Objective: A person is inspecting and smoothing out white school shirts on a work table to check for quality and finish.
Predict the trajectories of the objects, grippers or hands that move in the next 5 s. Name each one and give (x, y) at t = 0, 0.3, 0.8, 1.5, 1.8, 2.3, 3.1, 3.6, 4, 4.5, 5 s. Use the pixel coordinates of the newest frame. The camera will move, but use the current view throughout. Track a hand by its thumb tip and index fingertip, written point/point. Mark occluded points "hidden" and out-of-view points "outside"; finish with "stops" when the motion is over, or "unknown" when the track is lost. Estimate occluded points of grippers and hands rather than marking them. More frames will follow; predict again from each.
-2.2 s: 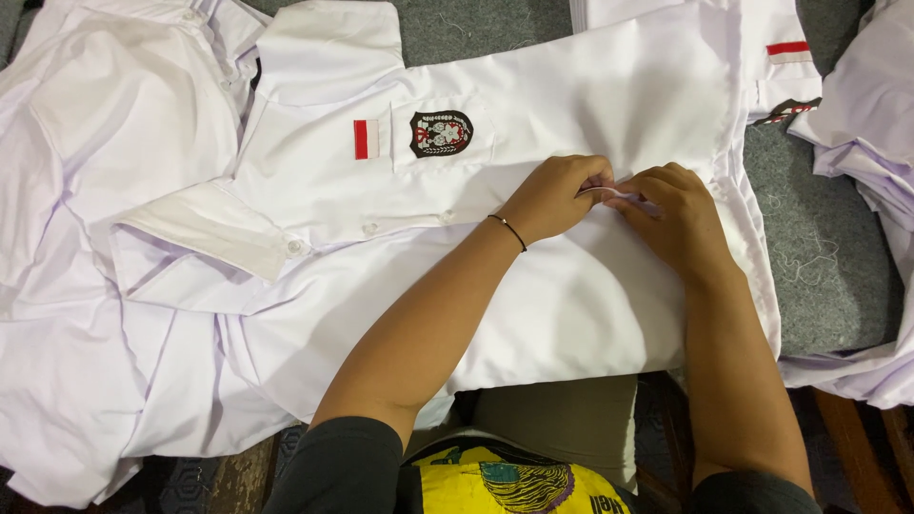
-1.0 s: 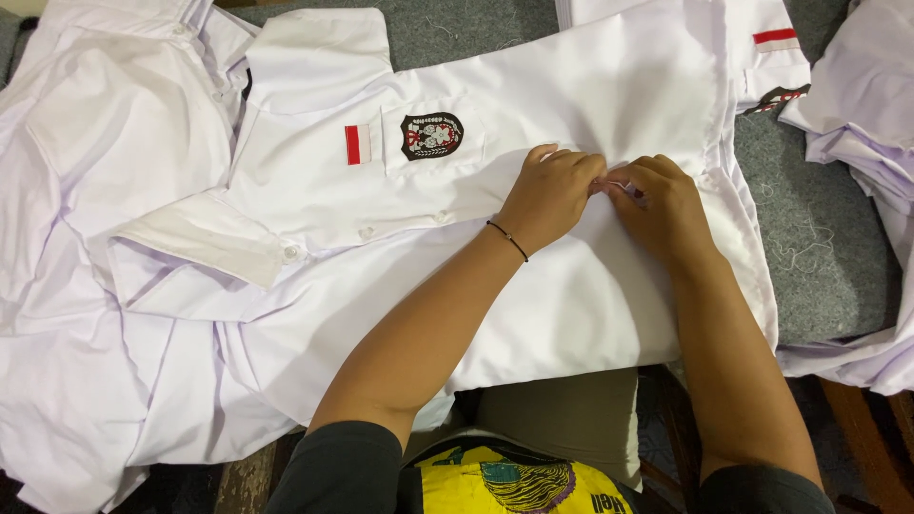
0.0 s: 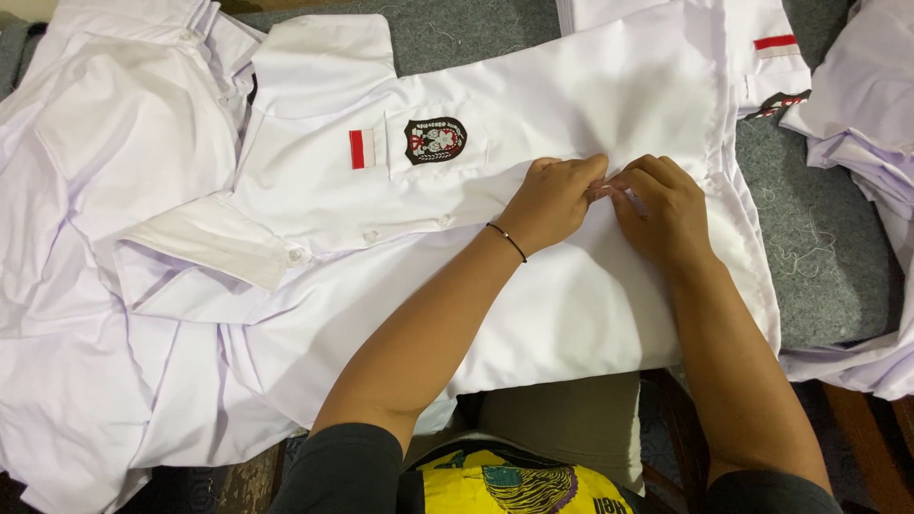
left hand: (592, 190)/(600, 193) (596, 198)/(598, 196) (605, 200)/(603, 192) (601, 211)/(611, 175) (602, 210)/(616, 177) (592, 201)/(622, 207) (599, 209)/(611, 189) (610, 219)/(609, 162) (610, 221)/(606, 162) (611, 224)/(608, 167) (552, 275)/(558, 225)
right hand: (615, 185)/(615, 189) (619, 195)/(623, 188) (660, 209)/(655, 196) (723, 172)/(725, 166) (727, 169)/(728, 164) (723, 164)/(730, 164) (761, 136)/(760, 127) (738, 169)/(732, 158) (731, 152)/(743, 158) (734, 145)/(746, 164) (739, 145)/(752, 157)

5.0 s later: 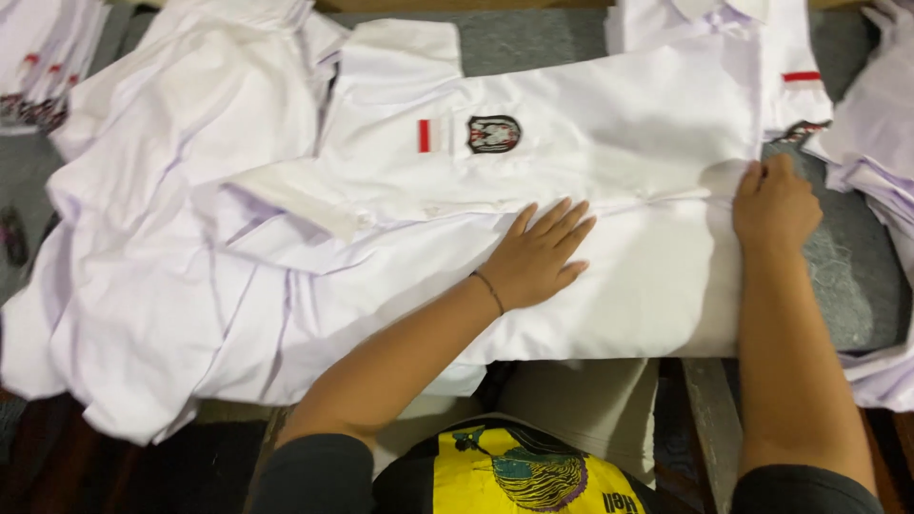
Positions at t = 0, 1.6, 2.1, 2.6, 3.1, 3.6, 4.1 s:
white short-sleeved school shirt with badge: (507, 208) (565, 240) (561, 249) (543, 234) stops
left hand: (584, 264)/(592, 220) (333, 334)/(353, 304) (248, 217)/(225, 192) (301, 243)/(294, 183) (343, 209)/(345, 194) (343, 201)/(345, 191) (337, 208)/(322, 174)
right hand: (756, 166)/(767, 179) (807, 215)/(820, 235) (480, 235)/(477, 208) (396, 200)/(391, 214) (423, 178)/(419, 195) (415, 188)/(426, 164) (393, 234)/(386, 216)

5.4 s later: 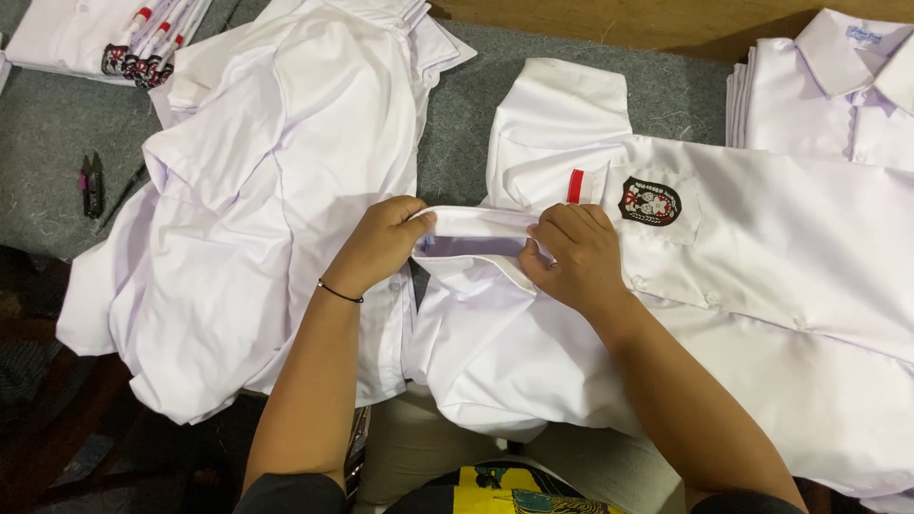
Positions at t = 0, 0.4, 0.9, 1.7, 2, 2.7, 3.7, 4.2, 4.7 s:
left hand: (427, 219)/(430, 233) (428, 230)/(424, 237) (421, 227)/(425, 207) (423, 220)/(427, 199) (429, 220)/(434, 199) (514, 271)/(510, 205) (487, 242)/(489, 220) (475, 247)/(475, 218) (466, 222)/(478, 234)
right hand: (535, 236)/(534, 234) (527, 240)/(526, 238) (547, 223)/(542, 208) (538, 230)/(528, 219) (522, 236)/(524, 212) (529, 241)/(514, 229) (559, 217)/(541, 212) (584, 206)/(569, 195) (584, 199)/(569, 196)

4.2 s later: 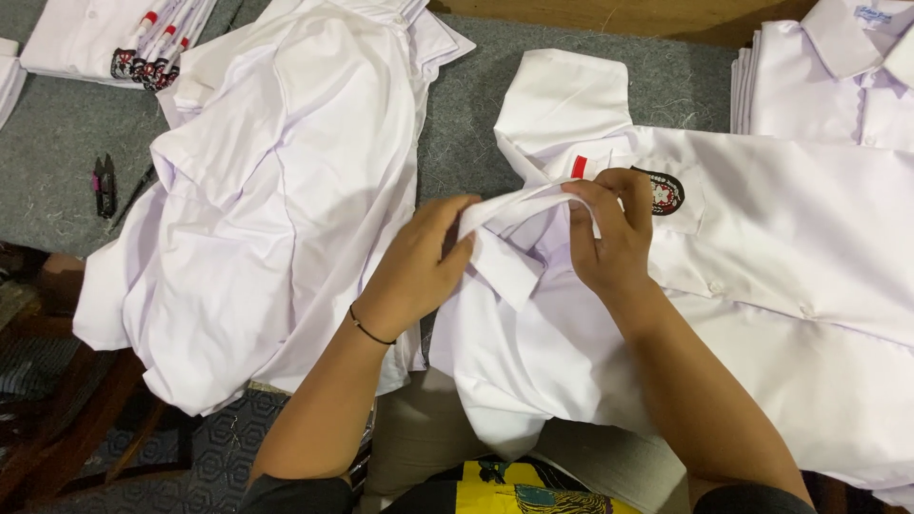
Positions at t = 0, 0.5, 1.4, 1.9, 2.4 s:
left hand: (473, 238)/(473, 209) (464, 214)/(477, 225) (475, 236)/(486, 248) (489, 223)/(480, 260) (488, 219)/(495, 240)
right hand: (581, 194)/(566, 184) (581, 188)/(566, 185) (557, 208)/(546, 196) (561, 205)/(557, 206) (563, 210)/(556, 203)

